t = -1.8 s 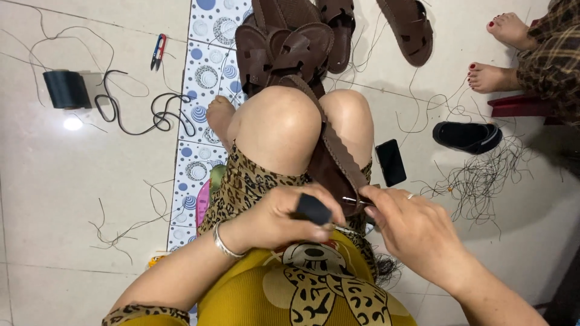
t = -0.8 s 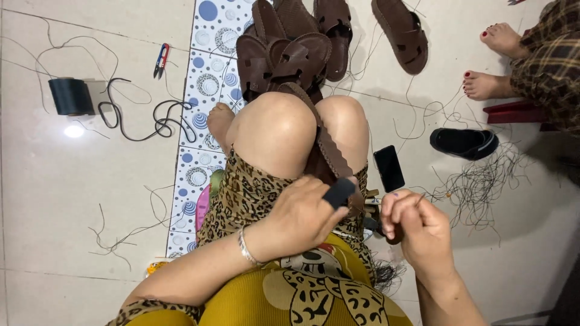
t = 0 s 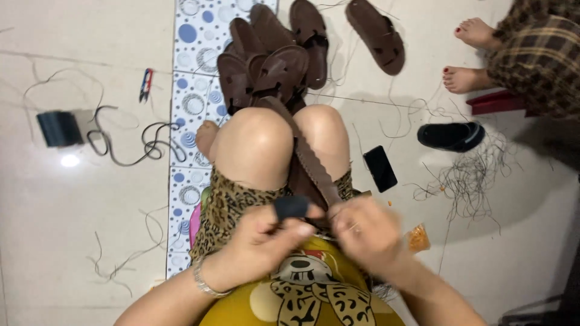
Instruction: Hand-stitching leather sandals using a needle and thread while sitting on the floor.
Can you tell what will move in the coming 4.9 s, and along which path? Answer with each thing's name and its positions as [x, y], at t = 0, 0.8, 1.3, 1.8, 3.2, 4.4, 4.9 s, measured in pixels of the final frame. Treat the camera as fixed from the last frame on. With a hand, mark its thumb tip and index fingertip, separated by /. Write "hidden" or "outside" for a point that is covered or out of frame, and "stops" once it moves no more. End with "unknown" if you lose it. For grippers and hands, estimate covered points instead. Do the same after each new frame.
brown leather sandal: [306, 163] [307, 166] [308, 163] [307, 159] [309, 149] [308, 155] [307, 157]
stitching awl needle: [372, 215] [366, 208] [356, 189] [345, 190] [369, 229] [386, 236] [369, 234]
dark stitching thread: [324, 217] [270, 193] hidden hidden hidden [353, 227] [337, 229]
left hand: [310, 233]/[305, 239] [187, 147]/[213, 159] [245, 205]/[252, 200] [303, 239]/[291, 199] [334, 242]/[325, 189] [317, 224]/[321, 191] [318, 219]/[320, 191]
right hand: [355, 205]/[350, 205] [361, 195]/[349, 223] [321, 195]/[323, 170] [333, 190]/[338, 168] [383, 253]/[351, 224] [396, 250]/[373, 218] [347, 228]/[341, 230]

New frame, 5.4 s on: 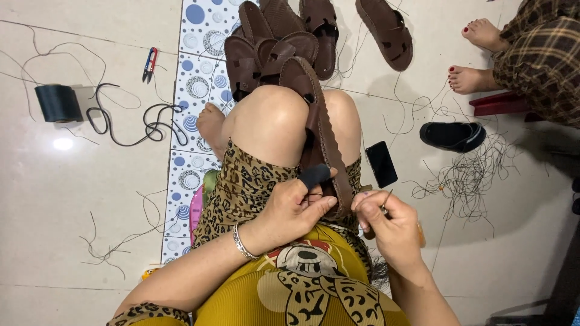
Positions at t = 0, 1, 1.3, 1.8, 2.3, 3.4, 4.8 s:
stitching awl needle: [385, 208] [415, 197] [404, 203] [383, 213] [370, 245] [386, 224] [342, 200]
dark stitching thread: [352, 212] [371, 191] [347, 207] [261, 165] [335, 223] [348, 219] [324, 199]
left hand: [333, 200]/[333, 179] [307, 210]/[307, 213] [290, 213]/[304, 220] [145, 94]/[178, 109] [317, 220]/[304, 220] [342, 232]/[331, 218] [323, 214]/[313, 195]
right hand: [364, 204]/[360, 215] [416, 186]/[406, 186] [429, 180]/[437, 156] [369, 208]/[356, 216] [349, 236]/[344, 235] [363, 217]/[360, 217] [350, 206]/[350, 194]

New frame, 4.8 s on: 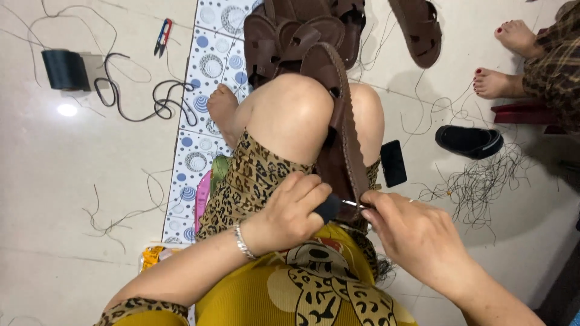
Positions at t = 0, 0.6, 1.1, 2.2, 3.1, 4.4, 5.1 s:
brown leather sandal: [341, 134] [348, 133] [339, 126] [343, 130] [343, 130] [339, 122] [353, 127]
stitching awl needle: [361, 206] [417, 213] [413, 221] [394, 207] [428, 196] [376, 209] [371, 177]
dark stitching thread: [343, 203] [363, 207] [373, 216] [320, 181] [267, 169] hidden hidden
left hand: [340, 220]/[331, 197] [339, 196]/[346, 180] [357, 223]/[359, 182] [281, 169]/[309, 172] [195, 126]/[195, 143] [354, 220]/[345, 163] [351, 228]/[354, 211]
right hand: [368, 212]/[370, 200] [415, 232]/[388, 200] [403, 224]/[392, 213] [383, 207]/[383, 179] [418, 210]/[417, 170] [395, 223]/[363, 201] [392, 212]/[370, 201]

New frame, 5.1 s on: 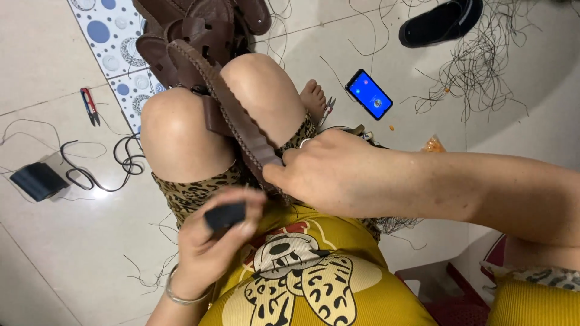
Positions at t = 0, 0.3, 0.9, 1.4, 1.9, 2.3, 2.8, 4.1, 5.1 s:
brown leather sandal: [231, 120] [239, 132] [235, 130] [237, 131] [240, 132] [240, 132] [240, 132] [231, 129] [230, 126]
stitching awl needle: [279, 156] hidden hidden hidden [321, 218] [317, 193] [313, 170] [298, 176] [286, 179]
dark stitching thread: hidden hidden [302, 178] [296, 194] [282, 226] [260, 191] hidden [267, 192] [268, 186]
left hand: [256, 229]/[256, 209] [269, 228]/[265, 221] [258, 197]/[250, 175] [240, 185]/[237, 164] [227, 213]/[216, 182] [151, 201]/[138, 188] [273, 286]/[290, 242] [134, 188]/[117, 188] [294, 204]/[240, 151]
right hand: [318, 179]/[292, 180] [313, 180]/[293, 181] [378, 180]/[329, 158] [322, 197]/[342, 222] [289, 230]/[281, 233] [382, 80]/[374, 82] [297, 185]/[281, 157] [315, 187]/[282, 177] [300, 165]/[286, 143]

